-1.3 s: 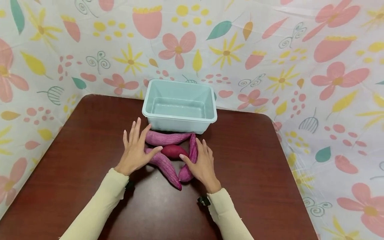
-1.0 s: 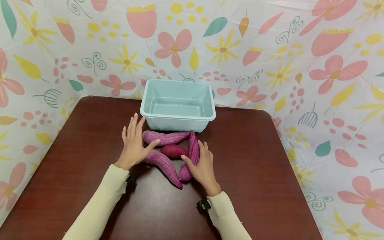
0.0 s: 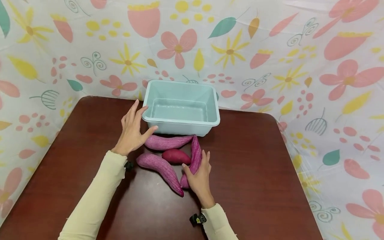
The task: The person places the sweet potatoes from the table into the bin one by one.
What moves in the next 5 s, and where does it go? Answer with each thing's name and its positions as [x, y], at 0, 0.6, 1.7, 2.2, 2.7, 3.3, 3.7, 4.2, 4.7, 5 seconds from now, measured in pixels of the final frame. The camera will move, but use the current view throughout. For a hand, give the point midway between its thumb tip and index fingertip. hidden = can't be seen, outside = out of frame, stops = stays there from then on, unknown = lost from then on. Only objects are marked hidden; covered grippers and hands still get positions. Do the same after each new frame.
long purple striped eggplant: [195, 161] [197, 162] [198, 162] [199, 162] [200, 162] [200, 161] [201, 160] [201, 159] [201, 156] [201, 154]
left hand: [159, 116] [168, 115] [165, 122] stops
right hand: [199, 158] [203, 158] [204, 159] [205, 159] [206, 158] [206, 157] [207, 157] [206, 155] [205, 152] [205, 150]

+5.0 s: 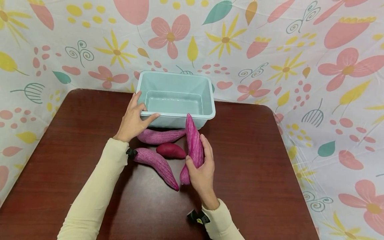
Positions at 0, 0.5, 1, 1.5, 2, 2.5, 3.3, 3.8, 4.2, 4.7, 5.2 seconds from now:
long purple striped eggplant: [196, 149] [192, 143] [189, 135] [188, 129] [186, 122] [184, 116] [184, 100] [182, 95] [180, 92] [181, 86] [182, 89]
right hand: [200, 145] [198, 139] [195, 132] [195, 127] [194, 120] [192, 112] [194, 95] [194, 90] [193, 87] [192, 81] [190, 85]

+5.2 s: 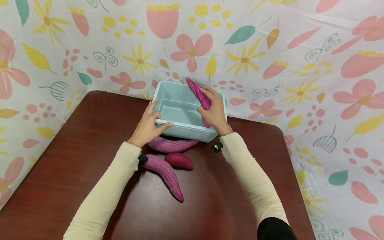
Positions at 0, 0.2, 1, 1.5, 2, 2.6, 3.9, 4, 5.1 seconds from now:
long purple striped eggplant: [204, 102] [204, 104] [195, 115] stops
right hand: [206, 97] [206, 100] [208, 105] [208, 103] [206, 109] [197, 128] [180, 156] stops

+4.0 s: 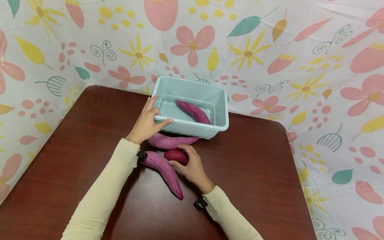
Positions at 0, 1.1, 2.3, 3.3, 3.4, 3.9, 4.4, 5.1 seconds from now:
small dark red sweet potato: [178, 157] [179, 157] [182, 151] [184, 144] [184, 142] [185, 136] [186, 129] [185, 122]
right hand: [179, 154] [181, 155] [184, 149] [186, 142] [186, 140] [187, 133] [187, 127] [187, 120]

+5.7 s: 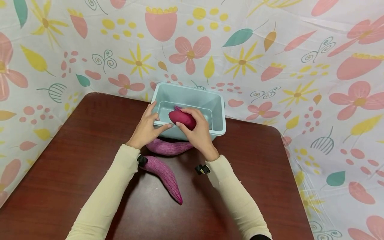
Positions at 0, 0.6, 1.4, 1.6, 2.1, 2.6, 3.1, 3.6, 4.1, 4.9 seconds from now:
small dark red sweet potato: [182, 119] [179, 112] [172, 108] [170, 109] [175, 113] [179, 117] [184, 122] stops
right hand: [185, 117] [180, 110] [174, 105] [172, 106] [172, 107] [175, 109] [177, 116] [176, 125] [172, 136] [168, 150]

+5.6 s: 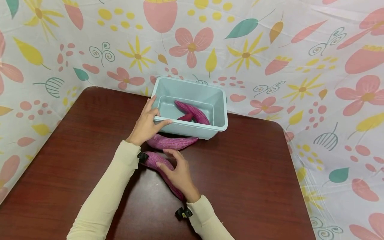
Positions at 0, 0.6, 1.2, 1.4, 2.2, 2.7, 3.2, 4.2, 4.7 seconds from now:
long curved light purple eggplant: [166, 168] [167, 167] [167, 167] [167, 167] [167, 167] [169, 164] [171, 161] [174, 159] [178, 158]
right hand: [167, 157] [165, 160] [165, 162] [165, 162] [165, 161] [167, 159] [170, 156] [172, 153] [176, 153]

